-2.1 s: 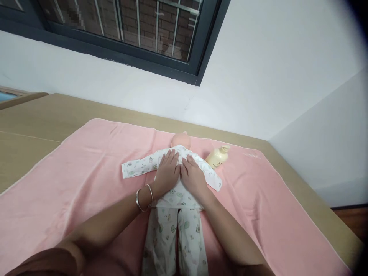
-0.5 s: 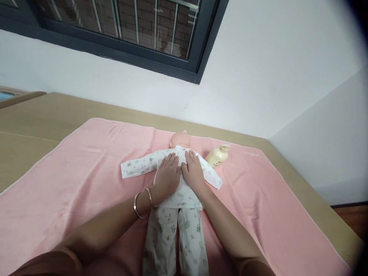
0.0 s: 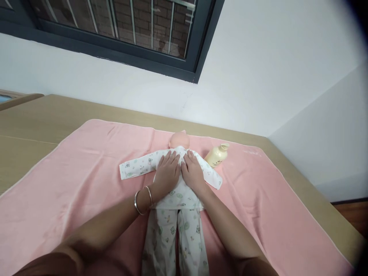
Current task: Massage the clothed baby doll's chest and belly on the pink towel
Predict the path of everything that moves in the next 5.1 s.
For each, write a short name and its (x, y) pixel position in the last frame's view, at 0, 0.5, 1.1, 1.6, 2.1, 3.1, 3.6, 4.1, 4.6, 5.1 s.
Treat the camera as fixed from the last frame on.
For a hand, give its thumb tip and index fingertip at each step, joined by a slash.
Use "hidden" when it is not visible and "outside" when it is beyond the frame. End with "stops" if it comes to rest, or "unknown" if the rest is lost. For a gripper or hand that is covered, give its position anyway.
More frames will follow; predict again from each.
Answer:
left hand: (177, 165)/(180, 155) (174, 161)/(176, 154) (172, 161)/(172, 152) (169, 163)/(172, 154) (172, 166)/(174, 156) (208, 131)/(213, 134) (193, 143)/(203, 145) (186, 157)/(193, 149) (158, 135)/(175, 135) (160, 145)/(170, 144)
right hand: (183, 162)/(182, 155) (182, 167)/(181, 159) (184, 162)/(183, 153) (180, 165)/(179, 154) (180, 166)/(178, 156) (224, 149)/(223, 137) (206, 158)/(206, 144) (175, 167)/(176, 147) (175, 170)/(171, 155) (189, 155)/(183, 152)

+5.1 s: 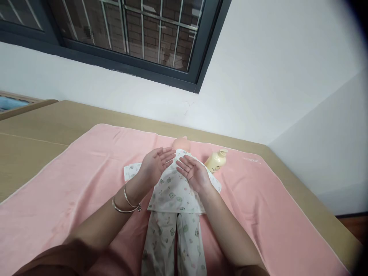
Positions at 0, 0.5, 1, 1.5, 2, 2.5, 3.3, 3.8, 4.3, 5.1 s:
left hand: (163, 149)/(172, 148) (179, 166)/(181, 158) (177, 165)/(175, 156) (176, 166)/(176, 157) (177, 166)/(176, 156) (177, 170)/(177, 161) (178, 170)/(179, 161) (175, 165)/(175, 155) stops
right hand: (190, 159)/(184, 157) (184, 165)/(184, 154) (183, 167)/(182, 159) (181, 172)/(181, 163) (184, 166)/(184, 157) (184, 164)/(184, 156) (184, 167)/(186, 158) (183, 167)/(184, 159) unknown

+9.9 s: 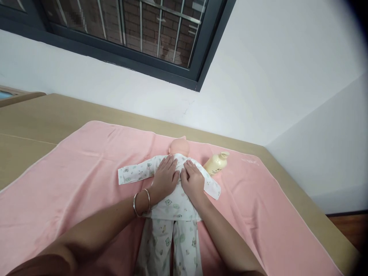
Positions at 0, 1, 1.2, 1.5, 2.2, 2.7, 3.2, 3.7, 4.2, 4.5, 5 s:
baby doll in white patterned pajamas: (175, 199) (176, 200) (175, 199) (176, 199) (176, 199) (174, 199) (171, 194) (170, 191) (168, 193) (169, 193) (170, 191)

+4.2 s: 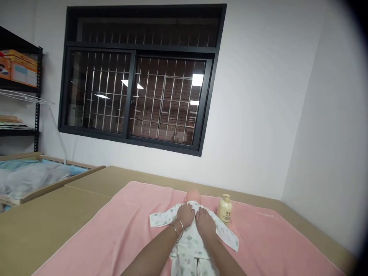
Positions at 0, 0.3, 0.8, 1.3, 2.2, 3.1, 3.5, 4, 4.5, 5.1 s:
baby doll in white patterned pajamas: (192, 240) (193, 239) (193, 239) (194, 244) (197, 250) stops
right hand: (199, 212)/(199, 210) (199, 208)/(199, 214) (201, 209)/(199, 212) (201, 210)/(198, 207) (200, 212)/(201, 212) (202, 208)/(200, 206) (201, 212)/(201, 215) (203, 209)/(204, 200) (202, 211)/(201, 203) (201, 211)/(203, 204)

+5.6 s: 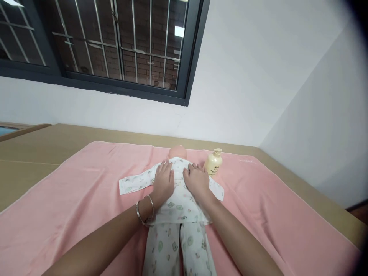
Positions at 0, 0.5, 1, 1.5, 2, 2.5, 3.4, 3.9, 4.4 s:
pale yellow lotion pump bottle: (213, 163) (213, 163) (213, 163) (212, 165) (206, 169) (206, 167) (216, 167) stops
left hand: (172, 170)/(173, 163) (171, 170)/(173, 162) (174, 157)/(177, 153) (200, 141)/(206, 146) (188, 155)/(195, 159) (164, 152)/(174, 152) (175, 176)/(202, 168) (159, 167)/(179, 160) (184, 182)/(196, 173)
right hand: (187, 168)/(189, 167) (179, 173)/(178, 162) (204, 157)/(201, 148) (216, 156)/(214, 144) (208, 153)/(208, 156) (211, 152)/(212, 144) (187, 213)/(196, 161) (131, 242)/(129, 212) (182, 212)/(181, 169)

